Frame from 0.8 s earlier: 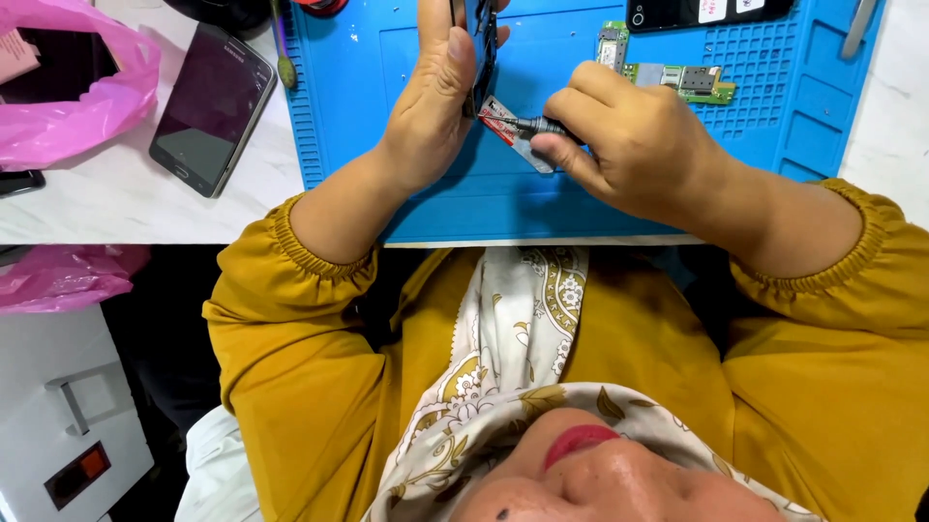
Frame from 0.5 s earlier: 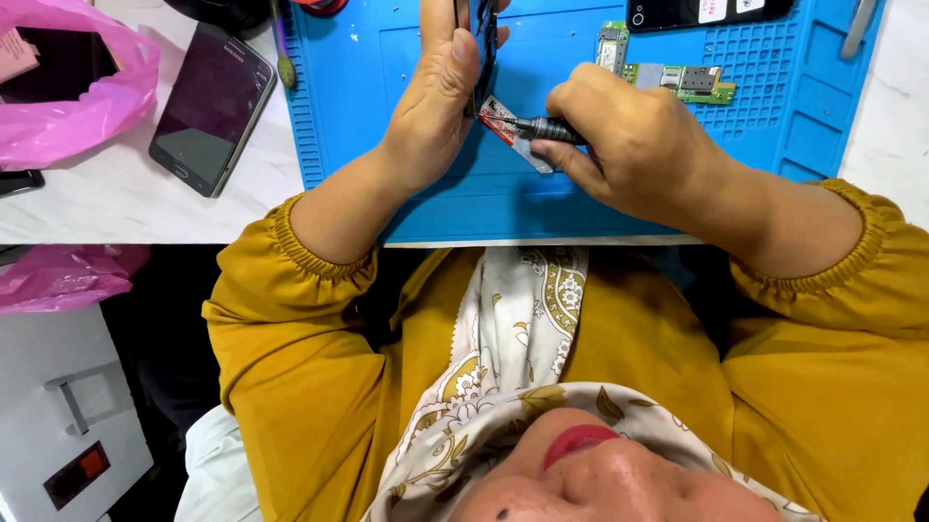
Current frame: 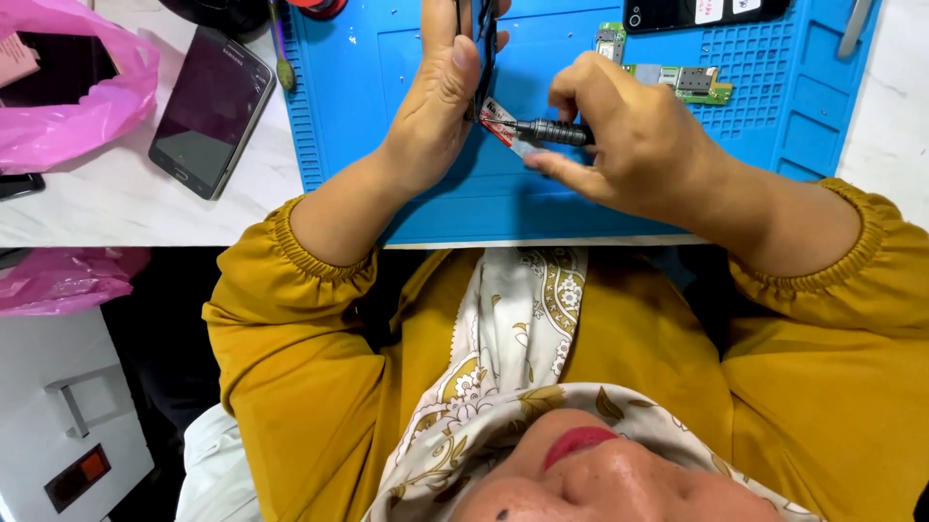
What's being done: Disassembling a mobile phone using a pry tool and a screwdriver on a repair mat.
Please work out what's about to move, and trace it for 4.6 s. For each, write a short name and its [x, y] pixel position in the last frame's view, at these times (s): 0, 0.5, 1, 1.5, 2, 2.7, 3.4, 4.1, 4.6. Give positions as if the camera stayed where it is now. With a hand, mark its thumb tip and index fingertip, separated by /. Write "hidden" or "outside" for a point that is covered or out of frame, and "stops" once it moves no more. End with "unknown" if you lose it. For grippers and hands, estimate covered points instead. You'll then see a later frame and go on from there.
opened phone chassis: [483, 43] [480, 45] [483, 45] [479, 39] [483, 34] [475, 35] [402, 8] [409, 8] [450, 28]
black precision screwdriver: [555, 132] [543, 128] [552, 131] [546, 132] [546, 134] [546, 120] [585, 18] [584, 16] [541, 98]
left hand: [459, 51]/outside [455, 44]/outside [458, 47]/outside [469, 62]/outside [477, 68]/outside [448, 33]/outside outside outside outside
right hand: [532, 154]/[552, 105] [548, 126]/[555, 122] [531, 160]/[550, 107] [542, 144]/[548, 121] [539, 144]/[547, 123] [547, 113]/[543, 112] [587, 15]/[581, 5] [596, 39]/outside [559, 98]/[532, 78]

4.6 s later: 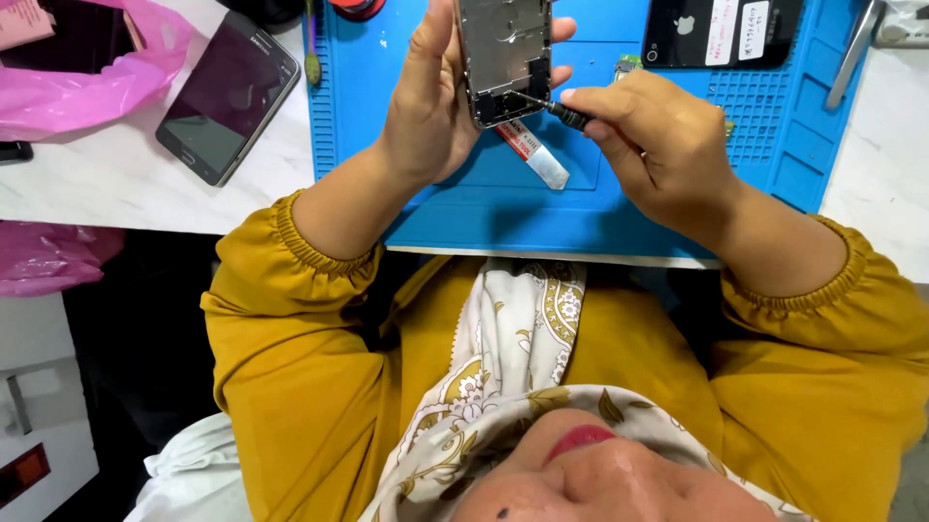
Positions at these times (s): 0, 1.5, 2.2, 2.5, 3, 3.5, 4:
opened phone chassis: [505, 46] [527, 40] [530, 35] [525, 27] [522, 23] stops
black precision screwdriver: [576, 119] [640, 92] [596, 118] [596, 112] stops
left hand: [440, 3]/outside [540, 107]/outside [545, 110]/outside [543, 104]/outside [541, 100]/outside stops
right hand: [594, 120]/[570, 100] [667, 101]/[645, 73] [615, 120]/[600, 108] [611, 114]/[599, 100] [609, 115]/[595, 103] [608, 110]/[590, 108] [616, 103]/[586, 106]

